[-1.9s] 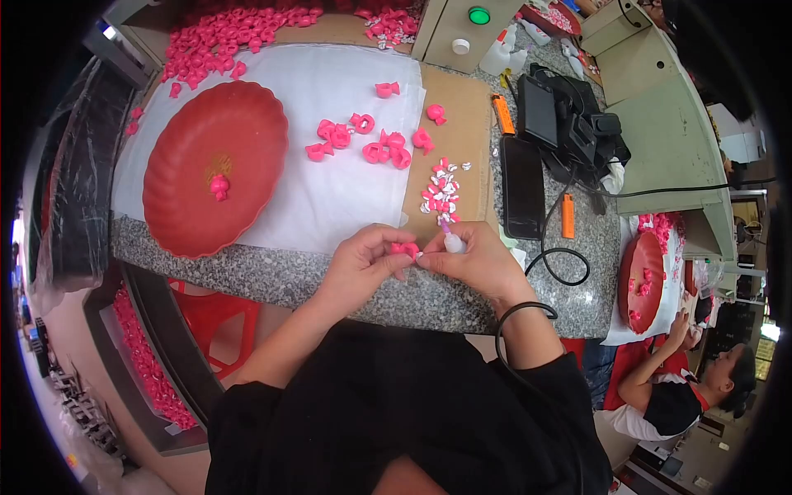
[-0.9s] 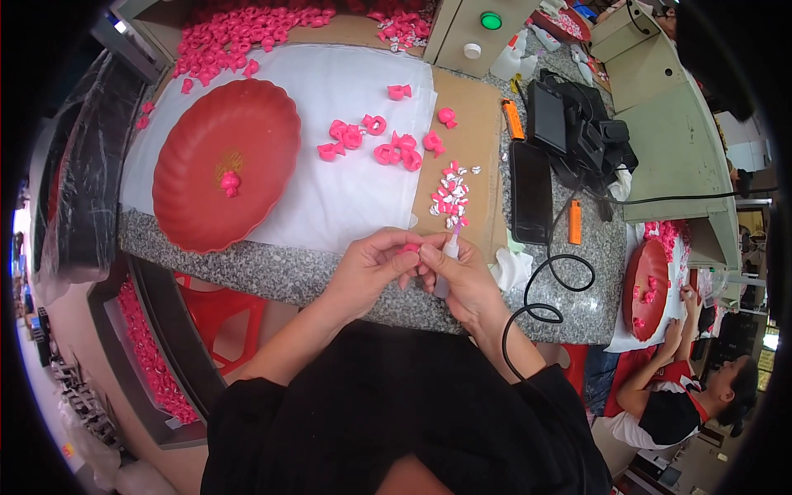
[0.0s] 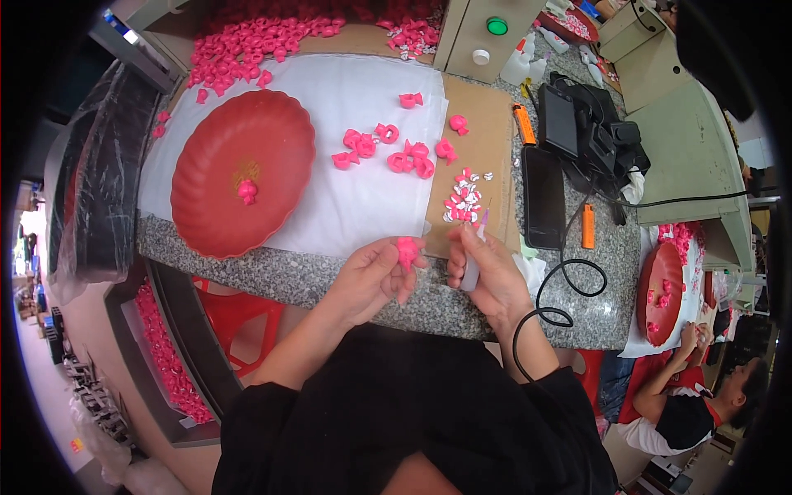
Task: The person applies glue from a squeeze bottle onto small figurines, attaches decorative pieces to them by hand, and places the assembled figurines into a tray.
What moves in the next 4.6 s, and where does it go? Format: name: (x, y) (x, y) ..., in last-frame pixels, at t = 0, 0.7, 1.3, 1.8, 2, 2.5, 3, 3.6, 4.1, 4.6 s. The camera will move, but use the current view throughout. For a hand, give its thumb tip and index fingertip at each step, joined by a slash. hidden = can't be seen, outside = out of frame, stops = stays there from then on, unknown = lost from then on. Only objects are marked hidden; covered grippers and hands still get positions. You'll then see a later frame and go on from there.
glue squeeze bottle: (473, 262) (465, 251) (457, 245) (494, 236) (488, 247) (476, 254) (476, 251) (482, 247) (483, 248) (490, 237)
pink figurine: (406, 252) (273, 201) stops
pink figurine: (344, 160) (391, 203) (433, 244) (407, 227) (407, 228) (409, 228) (408, 227) (410, 229) (410, 230) (414, 239)
left hand: (392, 244)/(420, 245) (347, 181)/(342, 156) (435, 261)/(438, 238) (418, 239)/(413, 220) (417, 239)/(413, 220) (417, 240)/(412, 221) (416, 240)/(411, 221) (410, 243)/(418, 225) (409, 243)/(419, 225) (414, 248)/(427, 231)
right hand: (467, 228)/(453, 240) (474, 232)/(459, 234) (472, 234)/(456, 230) (489, 241)/(500, 221) (479, 252)/(492, 236) (462, 260)/(480, 240) (462, 259)/(480, 239) (473, 250)/(485, 236) (474, 253)/(487, 237) (479, 242)/(492, 225)

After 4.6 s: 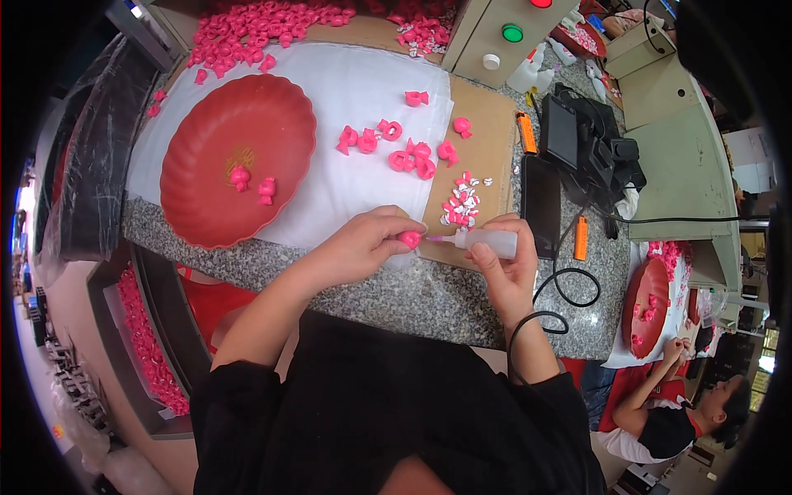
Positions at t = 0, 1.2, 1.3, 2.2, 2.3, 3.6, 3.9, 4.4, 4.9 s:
glue squeeze bottle: (488, 243) (482, 237) (482, 238) (510, 247) (509, 245) (469, 256) (461, 257) (451, 264) (453, 266)
pink figurine: (410, 239) (411, 244) (411, 244) (415, 244) (416, 245) (418, 253) stops
left hand: (409, 248)/(423, 232) (408, 252)/(428, 236) (408, 253)/(428, 236) (422, 261)/(413, 249) (423, 261)/(413, 249) (423, 263)/(427, 243) (422, 259)/(427, 246) (422, 262)/(426, 251) (429, 271)/(430, 251)
right hand: (477, 247)/(490, 231) (469, 244)/(482, 228) (469, 244)/(483, 228) (486, 248)/(491, 245) (487, 245)/(492, 241) (442, 255)/(442, 254) (437, 253)/(438, 254) (431, 253)/(428, 256) (434, 252)/(431, 258)

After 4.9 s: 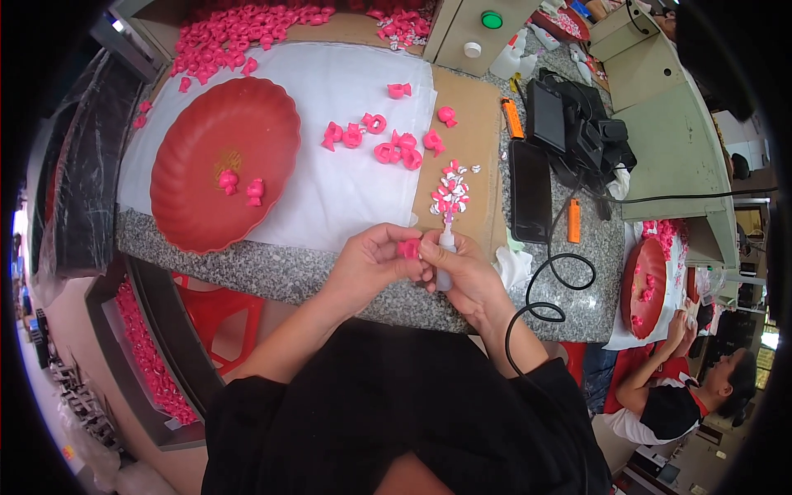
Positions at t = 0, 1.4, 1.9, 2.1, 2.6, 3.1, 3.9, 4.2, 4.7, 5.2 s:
glue squeeze bottle: (445, 256) (464, 233) (464, 229) (486, 230) (472, 252) (467, 256) (476, 247) stops
pink figurine: (408, 249) (236, 114) stops
pink figurine: (386, 153) (381, 180) (407, 230) (400, 222) (397, 223) (397, 222) (397, 223) (397, 223) (397, 231) (400, 235)
left hand: (421, 263)/(421, 243) (394, 198)/(388, 171) (417, 243)/(414, 220) (408, 240)/(404, 219) (403, 237)/(402, 217) (404, 235)/(402, 218) (396, 237)/(404, 212) (397, 235)/(403, 216) (394, 237)/(408, 217) (396, 240)/(413, 222)
right hand: (425, 244)/(422, 250) (473, 221)/(459, 215) (471, 225)/(462, 211) (488, 232)/(486, 219) (458, 259)/(476, 241) (453, 260)/(471, 243) (464, 253)/(478, 237) (463, 251)/(477, 236) stops

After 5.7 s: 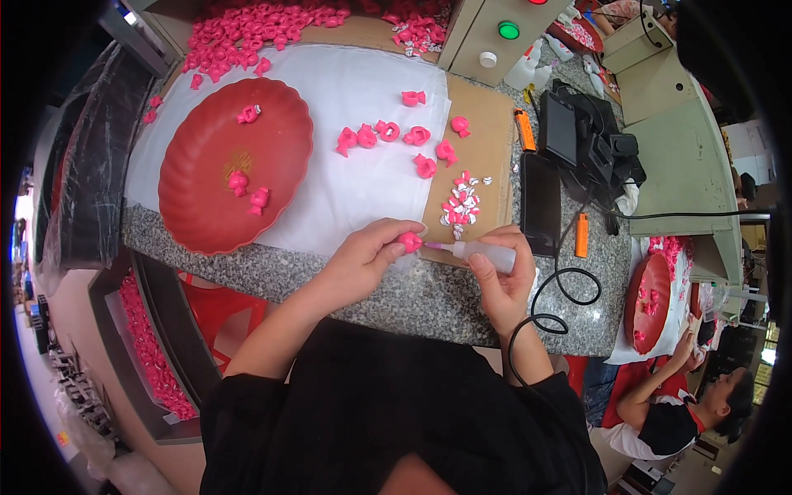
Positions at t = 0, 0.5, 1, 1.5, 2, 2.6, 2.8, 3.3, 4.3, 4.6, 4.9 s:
glue squeeze bottle: (485, 255) (481, 259) (507, 242) (518, 227) (500, 220) (492, 224) (500, 239) (471, 258) (461, 262) (457, 261) (462, 265)
small pink-and-white decorative piece: hidden hidden hidden hidden hidden hidden (458, 234) (431, 247) (425, 249) (424, 250) hidden
left hand: (405, 248)/(422, 231) (405, 251)/(412, 233) (413, 264)/(403, 249) (419, 262)/(409, 253) (420, 263)/(412, 244) (416, 255)/(418, 241) (418, 248)/(423, 234) (422, 252)/(425, 238) (428, 258)/(432, 246) (424, 261)/(430, 243) (394, 239)/(417, 236)
right hand: (471, 261)/(486, 245) (468, 263)/(483, 249) (499, 246)/(505, 227) (499, 224)/(504, 231) (481, 216)/(485, 212) (474, 225)/(480, 221) (463, 235)/(464, 235) (438, 252)/(440, 252) (442, 252)/(429, 257) (445, 246)/(433, 254) (455, 239)/(446, 252)

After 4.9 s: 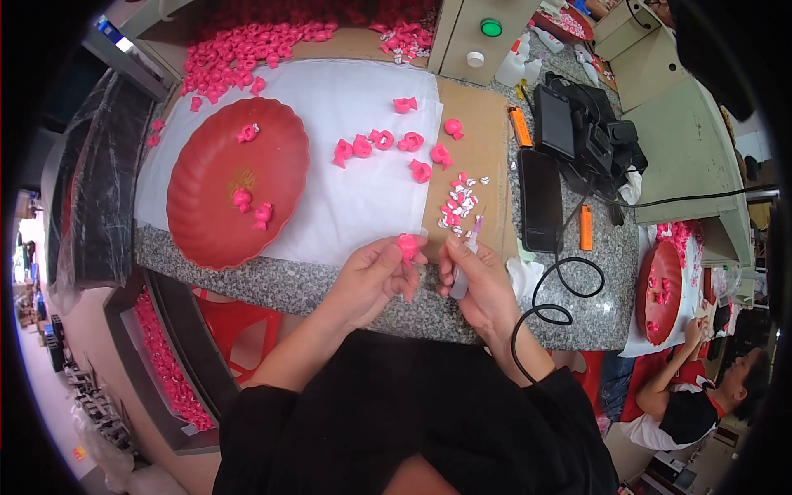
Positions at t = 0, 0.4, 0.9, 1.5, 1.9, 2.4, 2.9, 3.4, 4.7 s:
glue squeeze bottle: (464, 266) (478, 263) (483, 250) (488, 258) (478, 261) (475, 267) (480, 261) (480, 255) (499, 244)
pink figurine: (407, 247) (335, 216) (242, 177) stops
pink figurine: (421, 171) (421, 171) (418, 187) (405, 233) stops
left hand: (395, 244)/(418, 240) (313, 185)/(296, 152) (426, 199)/(426, 180) (415, 245)/(411, 226) (416, 248)/(413, 229) (417, 248)/(413, 230) (412, 250)/(411, 229) (404, 249)/(415, 224) (404, 248)/(411, 231)
right hand: (455, 241)/(448, 255) (469, 238)/(467, 253) (485, 245)/(480, 233) (480, 259)/(492, 245) (463, 268)/(480, 249) (458, 273)/(480, 255) (466, 266)/(484, 250) (468, 262)/(484, 245) (488, 245)/(501, 232)

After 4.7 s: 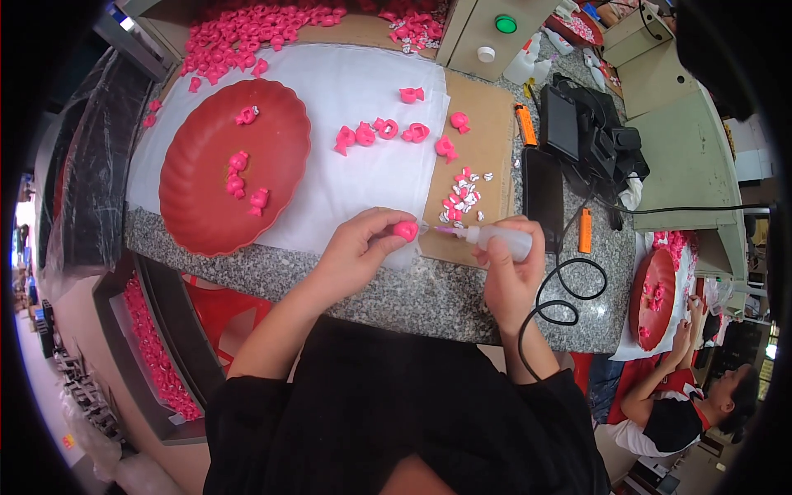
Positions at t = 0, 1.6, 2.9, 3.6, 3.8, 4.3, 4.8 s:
glue squeeze bottle: (501, 241) (489, 250) (517, 238) (505, 217) (506, 235) (469, 259) (456, 261)
pink figurine: (405, 230) (399, 231) (412, 243) (416, 243) (419, 240) (419, 246) (419, 250)
small pink-and-white decorative piece: hidden hidden hidden hidden (467, 229) (433, 242) hidden
left hand: (403, 241)/(410, 223) (408, 245)/(403, 229) (418, 260)/(404, 249) (423, 261)/(427, 228) (425, 253)/(427, 227) (429, 256)/(429, 235) (425, 258)/(431, 242)
right hand: (490, 242)/(503, 229) (477, 250)/(490, 238) (511, 234)/(521, 220) (493, 222)/(495, 214) (472, 232)/(475, 233) (439, 248)/(441, 249) (439, 249)/(432, 249)

